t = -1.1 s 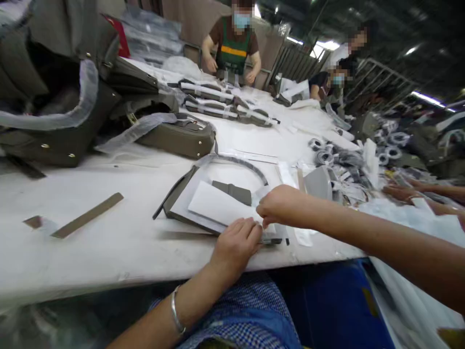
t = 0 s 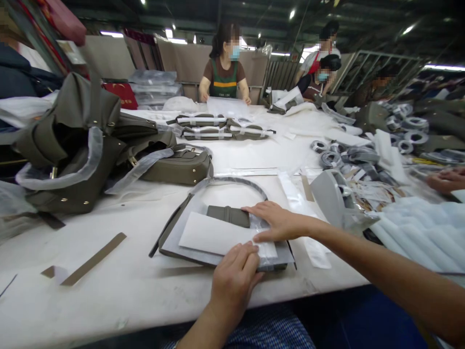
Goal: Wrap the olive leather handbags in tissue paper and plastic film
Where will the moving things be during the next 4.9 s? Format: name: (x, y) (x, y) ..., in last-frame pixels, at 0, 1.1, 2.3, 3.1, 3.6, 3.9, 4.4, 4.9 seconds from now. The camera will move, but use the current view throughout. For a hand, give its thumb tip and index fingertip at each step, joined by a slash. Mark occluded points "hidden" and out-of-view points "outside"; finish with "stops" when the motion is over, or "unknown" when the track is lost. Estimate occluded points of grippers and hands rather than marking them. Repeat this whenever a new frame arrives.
olive handbag with white padding: (222, 231) (222, 231) (234, 226) (225, 220) (223, 214) (222, 210) (242, 202) (249, 234)
clear plastic film strip: hidden hidden hidden (300, 205) (298, 247) (281, 246) (255, 314) (236, 216)
left hand: (264, 266)/(261, 258) (249, 267)/(265, 248) (228, 260)/(235, 238) (212, 251)/(211, 231) (209, 249)/(207, 229) (206, 244)/(200, 223) (222, 237)/(224, 217) (245, 268)/(257, 253)
right hand: (255, 240)/(243, 206) (277, 248)/(259, 231) (272, 264)/(269, 245) (303, 226)/(298, 222) (294, 271)/(284, 266) (259, 274)/(264, 237) (224, 266)/(215, 255) (229, 202)/(228, 196)

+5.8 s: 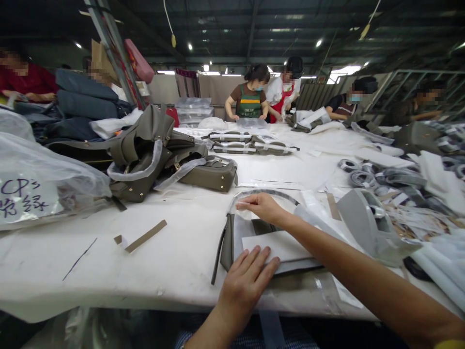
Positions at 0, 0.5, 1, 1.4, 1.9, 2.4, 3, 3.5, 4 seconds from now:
olive handbag with white padding: (267, 242) (268, 241) (276, 237) (277, 239) (277, 238) (278, 244) stops
clear plastic film strip: (246, 213) (242, 209) (251, 238) (251, 241) (255, 251) (255, 256) (260, 288) (260, 299) (260, 275)
left hand: (268, 275)/(278, 260) (266, 275)/(278, 261) (260, 271)/(264, 257) (262, 273)/(252, 254) (264, 277)/(260, 253) (256, 274)/(266, 258) (259, 276)/(269, 257) (252, 270)/(266, 254) (254, 276)/(265, 257)
right hand: (237, 205)/(237, 208) (236, 195)/(234, 200) (263, 249)/(246, 247) (266, 257)/(253, 254) (266, 259)/(260, 258) (249, 235)/(247, 235) (268, 308)/(256, 301) (273, 327)/(262, 324) (276, 281)/(262, 278)

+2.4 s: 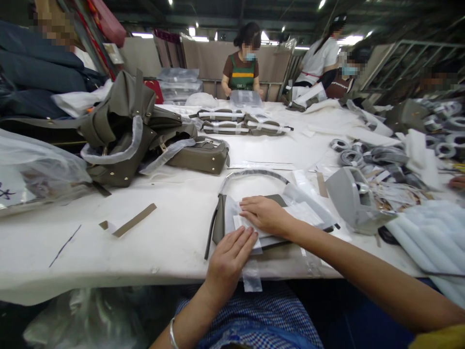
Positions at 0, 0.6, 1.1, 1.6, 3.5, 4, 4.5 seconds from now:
clear plastic film strip: (247, 233) (251, 260) (251, 269) (251, 249) (247, 229) stops
right hand: (241, 214)/(239, 214) (258, 276)/(247, 271) (262, 292)/(252, 290) (266, 254)/(253, 252) unknown

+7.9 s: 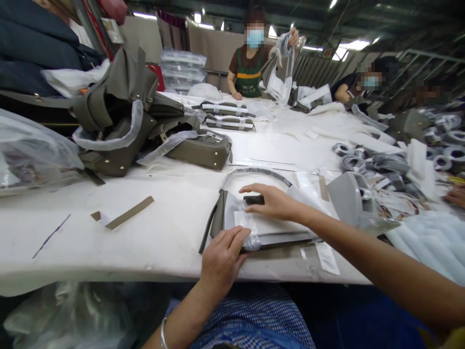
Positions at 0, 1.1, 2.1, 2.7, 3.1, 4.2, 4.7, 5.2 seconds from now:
olive handbag with white padding: (265, 219) (262, 221) (274, 195) (290, 181) (311, 163) (319, 194) (294, 186) (312, 174)
clear plastic film strip: (247, 228) (246, 226) (255, 204) (273, 192) (297, 175) (310, 206) (285, 199) (306, 190)
coiled strap in plastic: hidden hidden hidden (358, 160) (367, 145) (329, 136) (287, 125) (307, 141)
right hand: (246, 210)/(241, 194) (244, 220)/(236, 196) (346, 153)/(331, 149) (352, 165)/(357, 163) (366, 148)/(364, 154) (342, 124)/(313, 130) (376, 160)/(359, 165) (323, 184)/(323, 178)

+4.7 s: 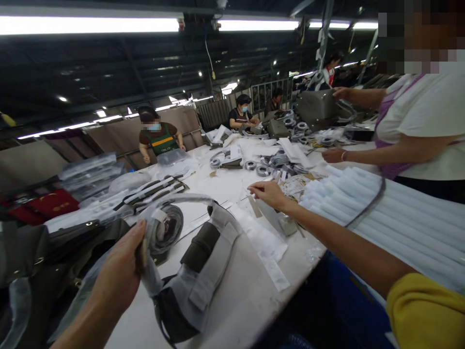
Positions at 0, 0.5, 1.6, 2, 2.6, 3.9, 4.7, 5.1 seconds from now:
olive handbag with white padding: (196, 269) (194, 262) (179, 283) (178, 282) (180, 293) (173, 303) (184, 291) (187, 291)
clear plastic film strip: (190, 293) (189, 286) (178, 305) (178, 303) (179, 312) (165, 329) (175, 331) (178, 331)
coiled strap in plastic: (165, 228) (179, 237) (172, 240) (171, 238) (179, 232) (178, 243) (190, 233) (193, 233)
small cardboard strip: (255, 207) hidden (243, 211) (241, 202) (208, 239) (177, 238) (186, 240) (187, 240)
left hand: (149, 223)/(155, 218) (168, 232)/(175, 229) (160, 233)/(174, 229) (158, 232)/(172, 227) (171, 239)/(179, 246) (172, 241)/(174, 237) (177, 249)/(183, 234) (175, 247)/(181, 238)
right hand: (248, 191)/(247, 195) (250, 208)/(248, 202) (243, 214)/(245, 208) (244, 207)/(246, 210) (195, 241)/(196, 240) (188, 233)/(180, 233) (188, 238)/(190, 233) (185, 241)/(195, 240)

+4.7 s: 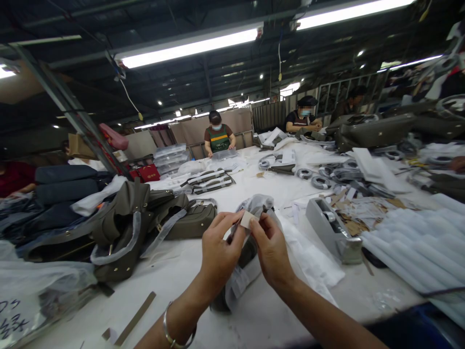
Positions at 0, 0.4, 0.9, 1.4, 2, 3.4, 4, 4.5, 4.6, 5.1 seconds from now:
olive handbag with white padding: (243, 257) (245, 258) (249, 254) (246, 257) (247, 253) (240, 257) (244, 260) (246, 263) (247, 264) (253, 250)
clear plastic film strip: (235, 281) (236, 283) (236, 278) (236, 273) (234, 268) (229, 275) (235, 275) (237, 276) (239, 276) (239, 266)
coiled strap in plastic: (252, 215) (254, 216) (249, 215) (246, 219) (240, 219) (248, 219) (250, 223) (251, 224) (251, 226) (243, 224)
small cardboard strip: (247, 220) (247, 221) (244, 219) (239, 222) (241, 217) (245, 219) (247, 225) (248, 228) (248, 230) (242, 223)
left hand: (242, 223)/(247, 214) (240, 222)/(243, 217) (237, 234)/(240, 209) (243, 226)/(237, 214) (244, 223)/(235, 209) (247, 228)/(243, 215) (248, 234)/(242, 217) (249, 236)/(242, 220) (249, 237)/(241, 223) (242, 229)/(233, 217)
right hand: (251, 218)/(250, 216) (248, 220)/(253, 223) (248, 224)/(250, 223) (265, 222)/(263, 221) (345, 224)/(344, 230) (249, 226)/(255, 232) (254, 231)/(250, 223) (253, 231)/(253, 225) (247, 230)/(254, 225) (316, 205)/(315, 206)

